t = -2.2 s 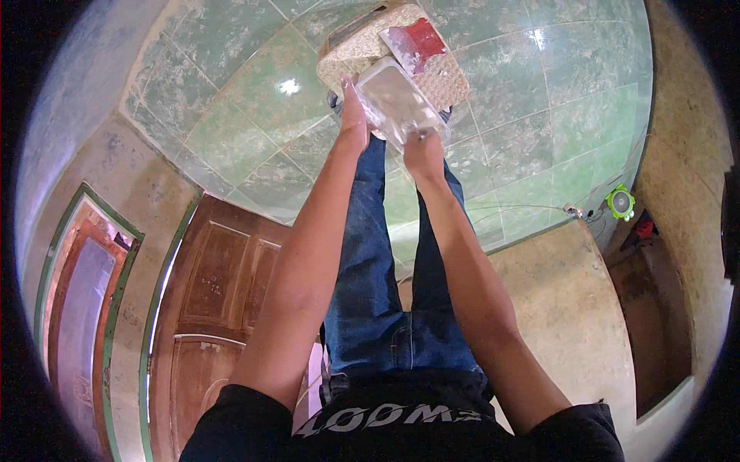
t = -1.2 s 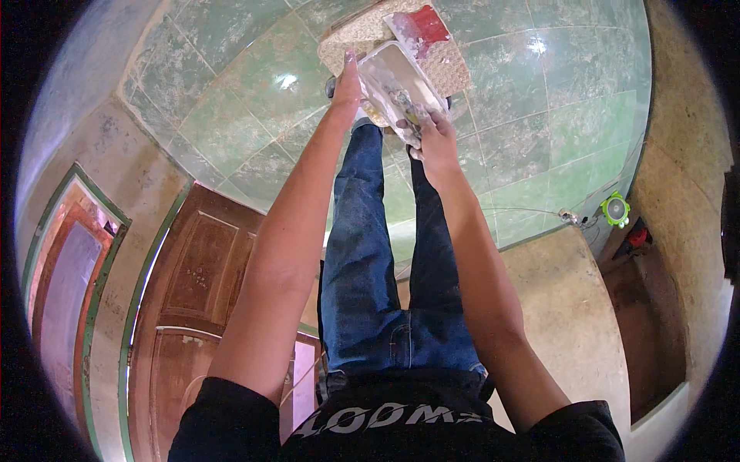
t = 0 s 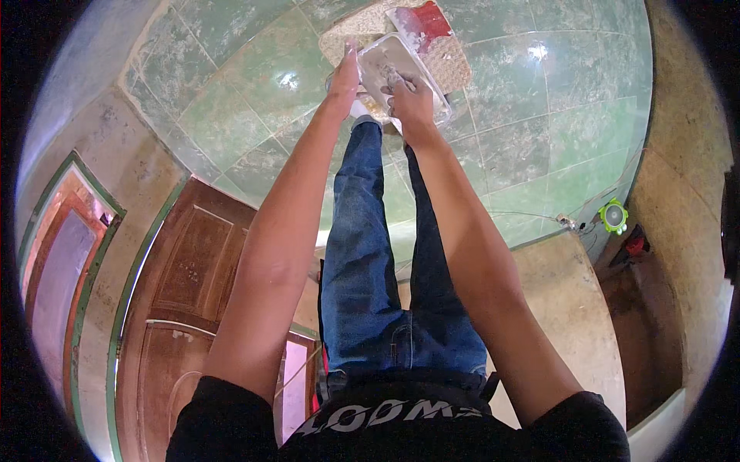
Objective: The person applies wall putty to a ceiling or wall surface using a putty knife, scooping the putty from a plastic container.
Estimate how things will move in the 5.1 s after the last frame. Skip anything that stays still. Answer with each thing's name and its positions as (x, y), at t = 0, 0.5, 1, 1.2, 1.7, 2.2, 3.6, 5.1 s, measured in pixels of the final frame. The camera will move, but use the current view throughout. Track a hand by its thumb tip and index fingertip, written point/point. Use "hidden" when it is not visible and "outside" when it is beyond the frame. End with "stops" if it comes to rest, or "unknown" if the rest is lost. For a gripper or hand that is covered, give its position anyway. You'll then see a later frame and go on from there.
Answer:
clear plastic putty container: (399, 79) (401, 87) (388, 93) (379, 104) (338, 89) (285, 34) outside (335, 60)
narrow metal putty knife: (393, 79) (454, 119) (429, 116) (410, 109) (344, 77) (282, 23) (317, 5) (419, 112)
left hand: (352, 41)/(361, 58) (400, 104)/(389, 108) (375, 106)/(362, 113) (362, 116)/(347, 122) (296, 104)/(278, 131) (182, 52)/(146, 119) (155, 50)/(120, 75) (256, 84)/(216, 106)
right hand: (398, 82)/(397, 81) (461, 133)/(465, 117) (451, 137)/(453, 122) (436, 124)/(435, 105) (406, 105)/(391, 81) (419, 67)/(414, 25) (434, 12)/outside (497, 172)/(517, 136)

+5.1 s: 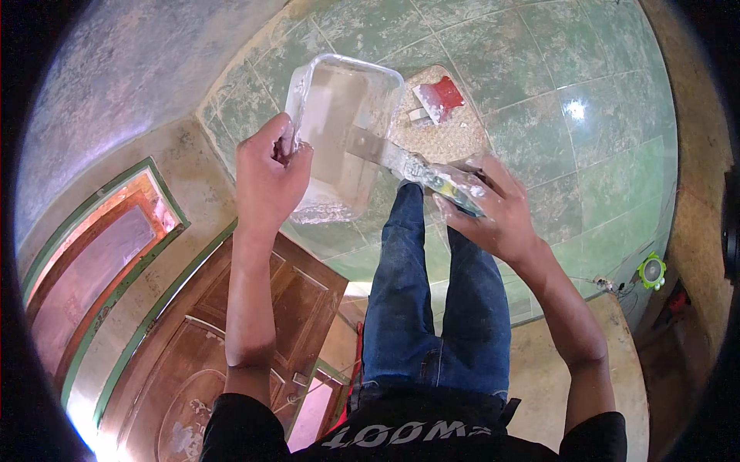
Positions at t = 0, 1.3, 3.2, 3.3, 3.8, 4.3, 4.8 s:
clear plastic putty container: (339, 136) (326, 151) (300, 174) (289, 177) (265, 194) outside hidden
narrow metal putty knife: (410, 167) (394, 152) (424, 146) stops
wide red scraper: (438, 98) (438, 98) (442, 100) (440, 99) (432, 104) (488, 312) hidden
left hand: (300, 147)/(280, 155) (286, 162)/(270, 170) (273, 188)/(263, 203) (268, 187)/(258, 202) (246, 210)/(230, 218) unknown
right hand: (446, 201)/(445, 171) (450, 165)/(429, 168) (449, 107)/(467, 97) (445, 96)/(469, 85) (458, 129)/(452, 128) (569, 424)/(540, 418) unknown

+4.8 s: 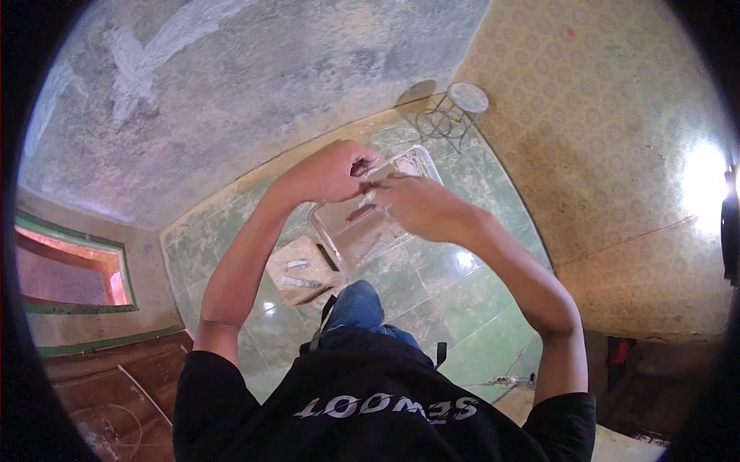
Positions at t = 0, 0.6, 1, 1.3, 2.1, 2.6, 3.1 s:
clear plastic putty container: (372, 210) (446, 69) (483, 48) (492, 47) (485, 6) outside outside
wide red scraper: (362, 216) (429, 85) (471, 67) (485, 62) (479, 20) outside outside
left hand: (364, 181)/(352, 173) (439, 51)/(436, 48) (476, 37)/(473, 32) (482, 39)/(479, 34) (477, 0)/outside outside outside
right hand: (394, 206)/(374, 202) (458, 76)/(450, 75) (494, 58)/(489, 58) (502, 56)/(495, 53) (491, 13)/(486, 13) outside outside

